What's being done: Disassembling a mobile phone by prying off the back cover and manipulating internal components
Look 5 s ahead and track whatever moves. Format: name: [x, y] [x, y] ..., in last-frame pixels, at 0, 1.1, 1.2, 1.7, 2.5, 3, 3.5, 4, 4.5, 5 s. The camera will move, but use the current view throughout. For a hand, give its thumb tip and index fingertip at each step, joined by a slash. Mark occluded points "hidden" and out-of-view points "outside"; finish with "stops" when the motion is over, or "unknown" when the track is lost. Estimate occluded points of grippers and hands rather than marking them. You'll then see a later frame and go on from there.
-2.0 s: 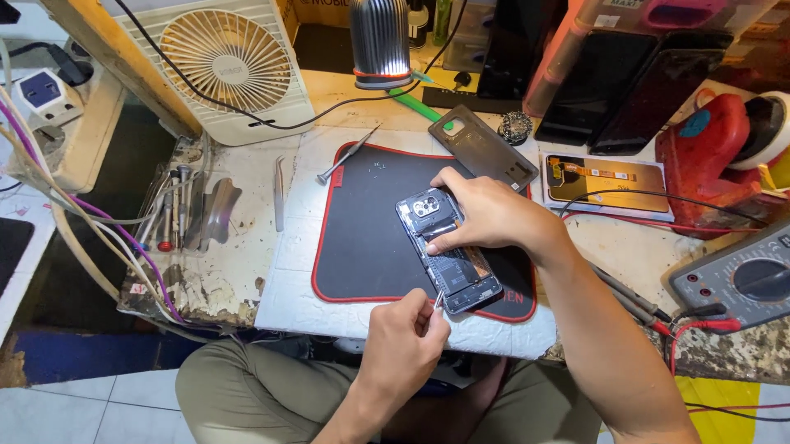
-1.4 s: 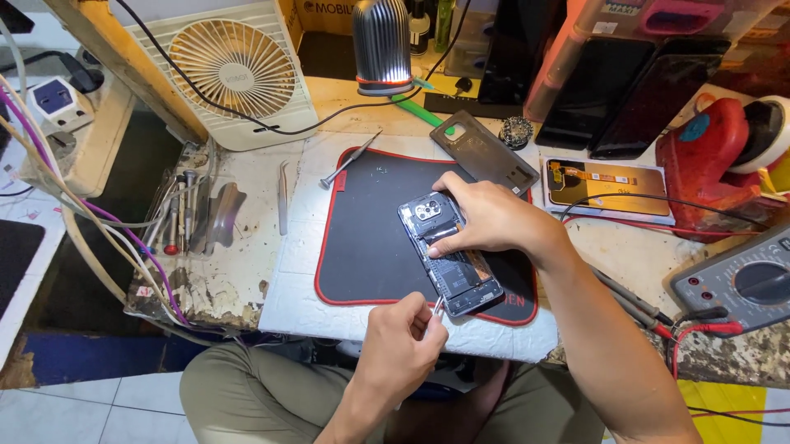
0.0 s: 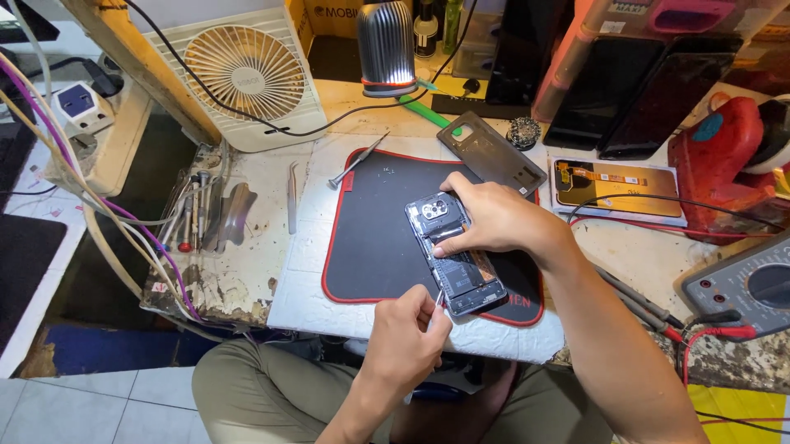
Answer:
straight metal tweezers: [438, 305] [437, 302] [440, 303] [435, 299] [438, 299] [438, 299] [440, 301] [438, 302] [435, 295] [402, 253]
left hand: [440, 310]/[430, 329] [438, 309]/[430, 327] [444, 305]/[432, 328] [437, 305]/[426, 325] [436, 309]/[430, 328] [437, 306]/[426, 327] [438, 308]/[429, 329] [439, 308]/[428, 329] [436, 303]/[429, 322] [405, 261]/[405, 252]

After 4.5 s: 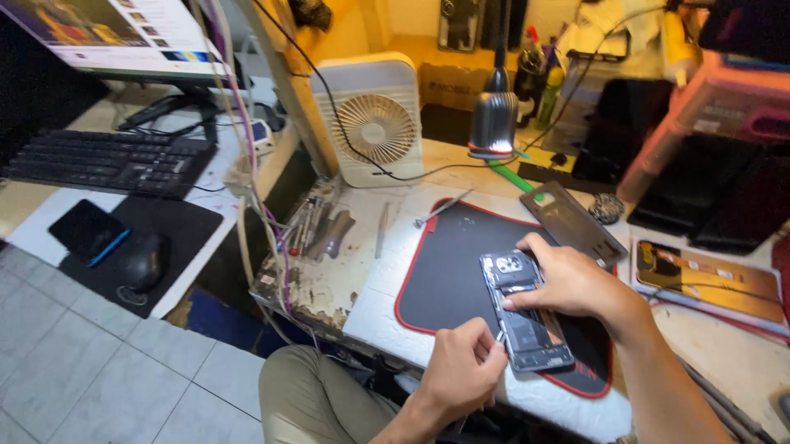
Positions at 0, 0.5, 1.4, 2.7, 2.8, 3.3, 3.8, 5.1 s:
straight metal tweezers: [499, 339] [473, 293] [505, 338] [501, 331] [498, 337] [493, 320] [487, 302] hidden
left hand: [498, 347]/[489, 363] [475, 300]/[476, 293] [499, 332]/[509, 336] [491, 328]/[511, 325] [490, 334]/[507, 331] [478, 291]/[481, 293] [481, 298]/[487, 300] [444, 268]/[454, 271]

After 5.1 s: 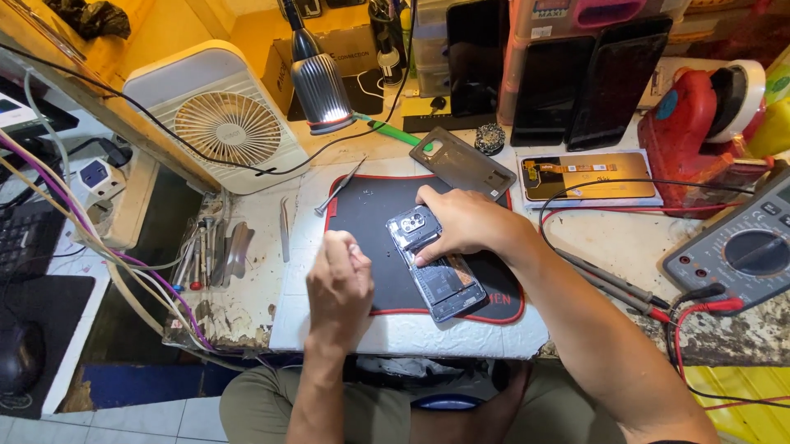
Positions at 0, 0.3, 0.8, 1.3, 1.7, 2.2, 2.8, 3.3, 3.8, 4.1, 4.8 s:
opened smartphone with exposed internals: [436, 264] [436, 263] [436, 264] [437, 264] [435, 264] [436, 265] [428, 262] [428, 250] stops
straight metal tweezers: hidden [373, 253] [388, 266] [416, 281] [397, 275] [399, 277] [393, 279] [395, 254] [399, 261] stops
left hand: [347, 251]/[358, 251] [369, 251]/[374, 258] [382, 265]/[392, 257] [412, 278]/[415, 269] [393, 290]/[398, 269] [394, 288]/[391, 289] [387, 284]/[385, 284] [389, 256]/[386, 254] [394, 269]/[387, 267] stops
right hand: [417, 266]/[420, 206] [416, 265]/[420, 206] [415, 265]/[418, 204] [417, 265]/[419, 205] [416, 266]/[425, 214] [416, 266]/[418, 205] [413, 272]/[405, 203] [414, 257]/[411, 192] [415, 246]/[419, 190] stops

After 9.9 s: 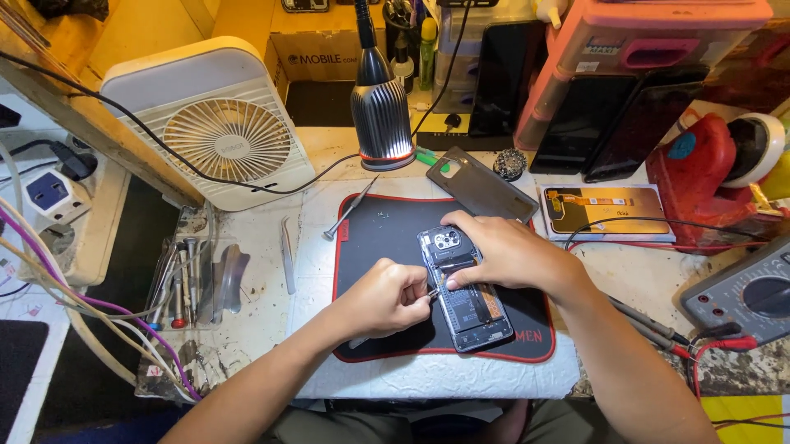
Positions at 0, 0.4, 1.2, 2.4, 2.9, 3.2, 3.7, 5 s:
straight metal tweezers: [431, 296] [431, 293] [432, 297] [430, 296] [430, 295] [430, 292] [431, 300] [436, 311]
left hand: [427, 302]/[417, 306] [427, 299]/[418, 305] [428, 302]/[417, 307] [428, 300]/[417, 305] [427, 299]/[415, 306] [427, 299]/[416, 304] [428, 304]/[416, 310] [432, 315]/[421, 322]

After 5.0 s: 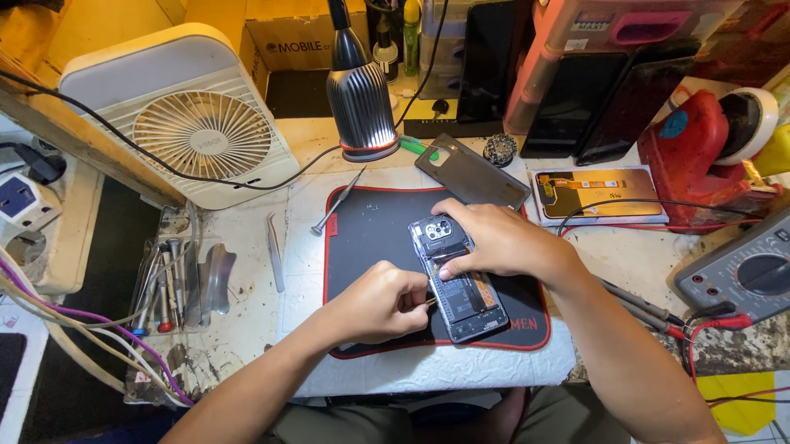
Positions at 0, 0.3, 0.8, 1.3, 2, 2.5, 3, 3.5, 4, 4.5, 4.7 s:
straight metal tweezers: [430, 303] [429, 300] [429, 304] [430, 307] [430, 303] [429, 299] [426, 280] [407, 269] [377, 235] stops
left hand: [425, 307]/[415, 315] [426, 306]/[414, 312] [425, 308]/[416, 314] [425, 311]/[417, 318] [426, 308]/[414, 314] [425, 305]/[415, 312] [419, 288]/[415, 293] [405, 277]/[404, 281] [378, 242]/[372, 246] stops
right hand: [444, 275]/[438, 212] [443, 274]/[437, 211] [445, 275]/[438, 213] [443, 276]/[437, 212] [444, 275]/[439, 211] [445, 276]/[439, 212] [443, 258]/[438, 206] [419, 266]/[423, 278] [405, 391]/[408, 386] [426, 264]/[431, 276] [458, 246]/[472, 259]

